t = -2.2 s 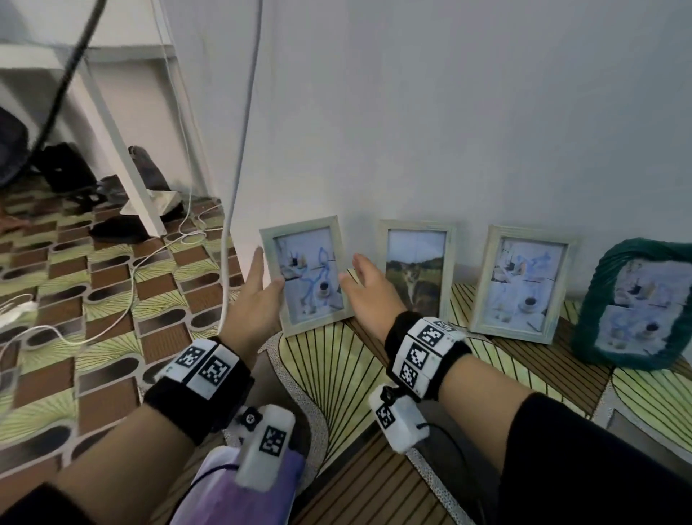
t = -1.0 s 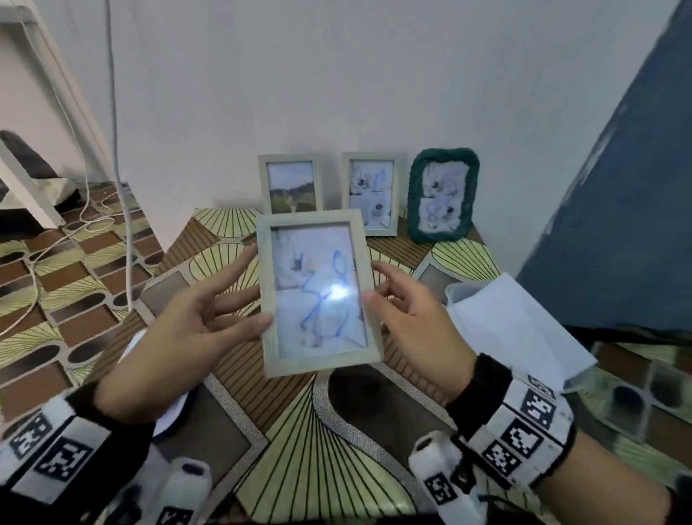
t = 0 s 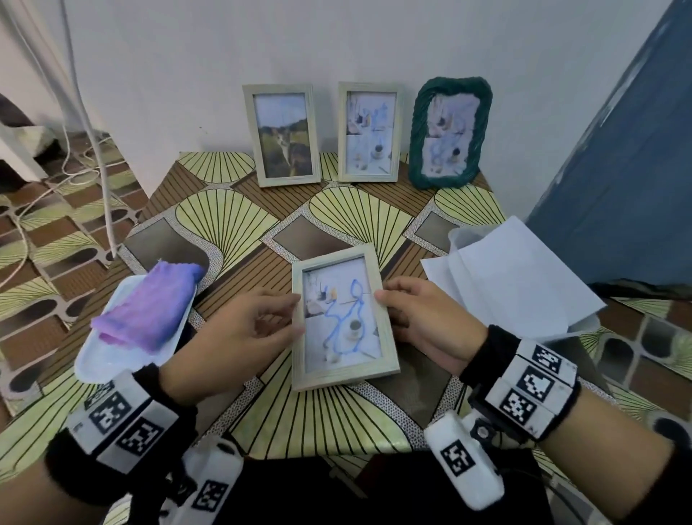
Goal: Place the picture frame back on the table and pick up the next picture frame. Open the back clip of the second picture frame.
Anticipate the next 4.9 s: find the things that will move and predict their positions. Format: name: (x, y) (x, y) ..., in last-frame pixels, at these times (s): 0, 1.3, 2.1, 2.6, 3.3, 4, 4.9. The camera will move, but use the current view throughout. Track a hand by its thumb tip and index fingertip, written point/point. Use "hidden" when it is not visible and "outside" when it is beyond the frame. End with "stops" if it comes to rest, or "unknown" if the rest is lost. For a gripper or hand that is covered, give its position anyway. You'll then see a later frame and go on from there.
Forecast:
light wooden picture frame: (342, 316) (317, 327) (318, 326) (317, 326) (319, 326) (312, 319) (329, 311)
brown back board with stand: hidden (317, 327) (318, 326) (317, 326) (319, 326) (312, 319) (329, 311)
left hand: (307, 324)/(309, 297) (280, 321)/(292, 285) (290, 314)/(282, 266) (287, 299)/(289, 265) (287, 311)/(285, 271) (264, 415)/(269, 331) (280, 305)/(276, 265)
right hand: (376, 291)/(373, 296) (341, 339)/(336, 321) (342, 309)/(365, 310) (342, 300)/(366, 304) (341, 287)/(376, 303) (346, 297)/(345, 261) (375, 306)/(382, 300)

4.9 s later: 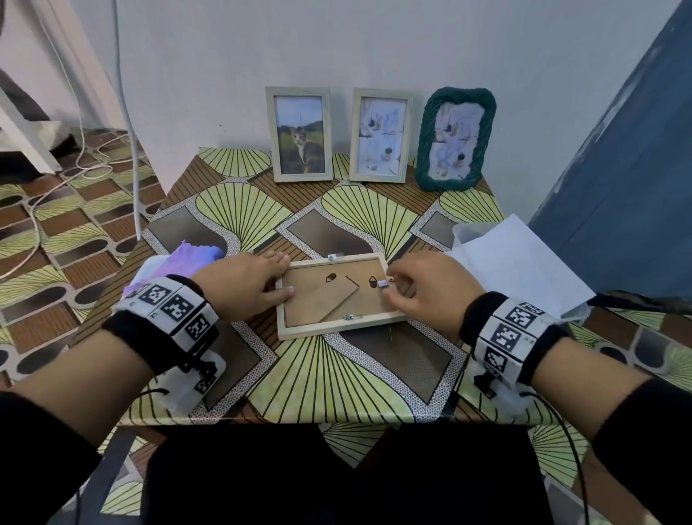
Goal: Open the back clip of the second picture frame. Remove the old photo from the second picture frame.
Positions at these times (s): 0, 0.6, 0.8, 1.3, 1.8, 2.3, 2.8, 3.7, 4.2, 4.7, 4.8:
brown back board with stand: (339, 294) (341, 260) (342, 253) (345, 254) (344, 254) (349, 268) (350, 266) (351, 270) (351, 266) (271, 238) (253, 260)
left hand: (294, 287)/(291, 252) (296, 281)/(294, 252) (296, 275)/(291, 262) (292, 277)/(289, 270) (298, 289)/(322, 265) (304, 294)/(307, 289) (303, 307)/(307, 310) (330, 313)/(356, 279) (335, 279)/(349, 269) (274, 249)/(294, 245) (262, 264)/(278, 258)
right hand: (383, 289)/(389, 286) (374, 277)/(385, 287) (374, 271)/(386, 284) (384, 262)/(387, 275) (378, 303)/(396, 316) (367, 310)/(380, 286) (358, 290)/(363, 256) (373, 343)/(373, 258) (374, 343)/(367, 261) stops

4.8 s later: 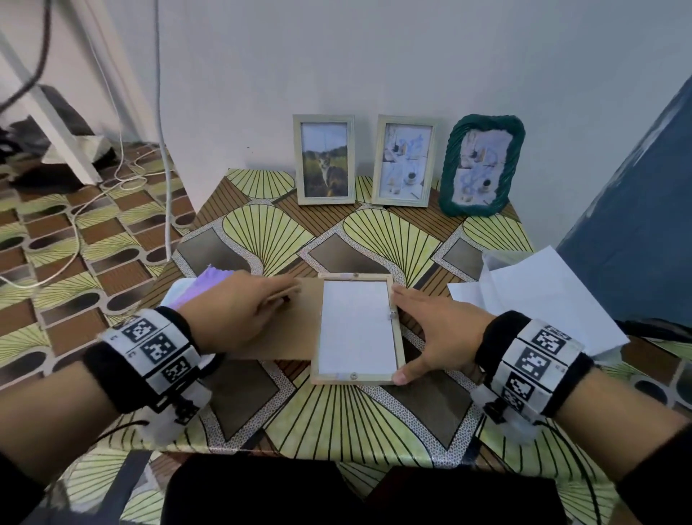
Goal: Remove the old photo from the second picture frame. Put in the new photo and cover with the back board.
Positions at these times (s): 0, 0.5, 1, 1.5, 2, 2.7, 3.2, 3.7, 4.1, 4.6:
old photo with blue scribble: (357, 328) (357, 328) (359, 328) (359, 327) (358, 328) (358, 329) (355, 323) (358, 297) (411, 280) (481, 306)
clear plastic container holding papers: (547, 305) (547, 305) (547, 305) (547, 305) (547, 305) (547, 305) (547, 305) (547, 305) (547, 310) (565, 310)
left hand: (283, 294)/(299, 288) (269, 346)/(299, 307) (352, 358)/(340, 281) (350, 367)/(343, 287) (353, 365)/(347, 292) (349, 343)/(343, 285) (337, 325)/(348, 262) (340, 286)/(356, 226) (382, 259)/(385, 200) (462, 289)/(453, 244)
right hand: (395, 381)/(385, 288) (394, 383)/(385, 292) (381, 362)/(386, 291) (380, 368)/(381, 284) (379, 368)/(378, 297) (379, 368)/(378, 295) (378, 364)/(377, 282) (425, 291)/(427, 244) (489, 342)/(485, 308) (542, 324)/(539, 293)

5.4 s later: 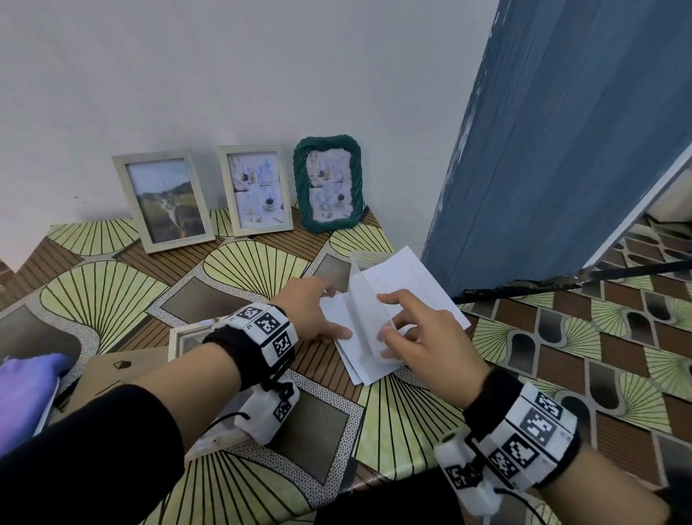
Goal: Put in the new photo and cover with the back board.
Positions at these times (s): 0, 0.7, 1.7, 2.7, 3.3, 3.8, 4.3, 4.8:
new photo with white back: hidden (396, 300) (418, 285) (243, 366) (217, 370) (200, 381) stops
clear plastic container holding papers: (402, 305) (388, 310) stops
left hand: (352, 333)/(333, 294) (339, 284)/(348, 270) (354, 299)/(357, 268) (164, 433)/(178, 354) (173, 429)/(180, 352) (166, 432)/(180, 351) (171, 428)/(179, 353) (173, 428)/(180, 352)
right hand: (383, 325)/(375, 299) (354, 345)/(350, 316) (451, 269)/(450, 277) (271, 359)/(267, 327) (242, 354)/(264, 337) (226, 389)/(263, 372) (210, 407)/(241, 357) (220, 405)/(224, 335)

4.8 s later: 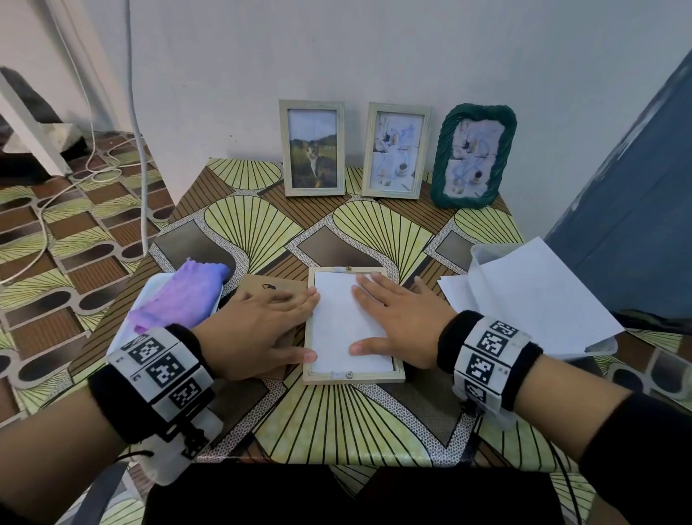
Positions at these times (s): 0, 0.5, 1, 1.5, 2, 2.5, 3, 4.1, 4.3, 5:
light wooden picture frame: (351, 325) (352, 324) (352, 325) (351, 324) (358, 322) (366, 322) (366, 322) (367, 324) (366, 324) (339, 331)
brown back board with stand: (265, 312) (265, 312) (265, 312) (259, 327) (259, 339) (257, 344) (263, 323) (367, 322) (367, 323) (339, 331)
left hand: (314, 352)/(322, 288) (314, 351)/(322, 288) (313, 350)/(321, 289) (286, 334)/(294, 289) (270, 376)/(289, 316) (247, 349)/(281, 323) (261, 310)/(275, 289) (358, 327)/(375, 286) (375, 328)/(377, 289) (307, 335)/(319, 296)
right hand: (351, 345)/(355, 284) (379, 320)/(378, 300) (370, 320)/(380, 312) (371, 331)/(370, 282) (380, 342)/(380, 290) (390, 340)/(386, 287) (388, 338)/(387, 283) (409, 339)/(397, 284) (407, 324)/(395, 289) (373, 330)/(381, 319)

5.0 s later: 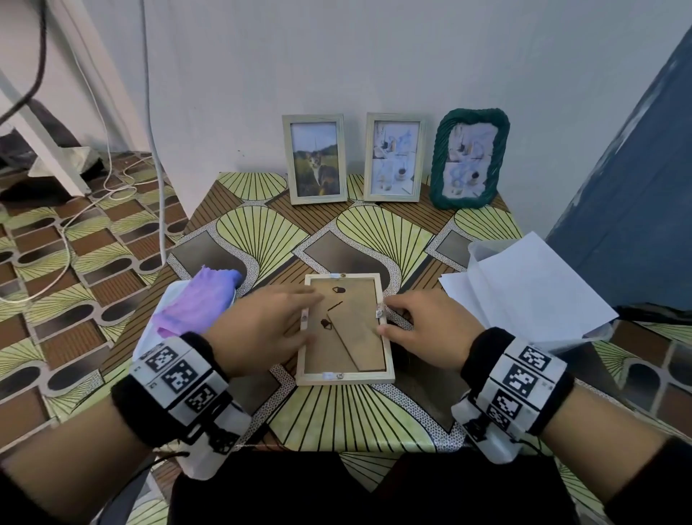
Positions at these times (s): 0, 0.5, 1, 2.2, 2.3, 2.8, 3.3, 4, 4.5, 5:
light wooden picture frame: (345, 328) (344, 327) (345, 328) (341, 316) (346, 314) (351, 315) stops
brown back board with stand: (345, 328) (344, 327) (345, 328) (341, 315) (346, 314) (351, 314) (352, 314) stops
left hand: (315, 332)/(325, 296) (303, 345)/(304, 301) (305, 344)/(323, 311) (289, 368)/(298, 314) (295, 351)/(297, 304) (309, 338)/(296, 283) (309, 339)/(301, 282) (309, 344)/(314, 296) (312, 344)/(317, 294) (356, 357)/(364, 299)
right hand: (376, 325)/(384, 315) (369, 331)/(384, 323) (370, 331)/(371, 309) (387, 307)/(393, 297) (389, 316)/(402, 316) (403, 317)/(412, 321) (394, 317)/(407, 315) (397, 318)/(410, 321) (397, 320)/(389, 306) (403, 328)/(402, 309)

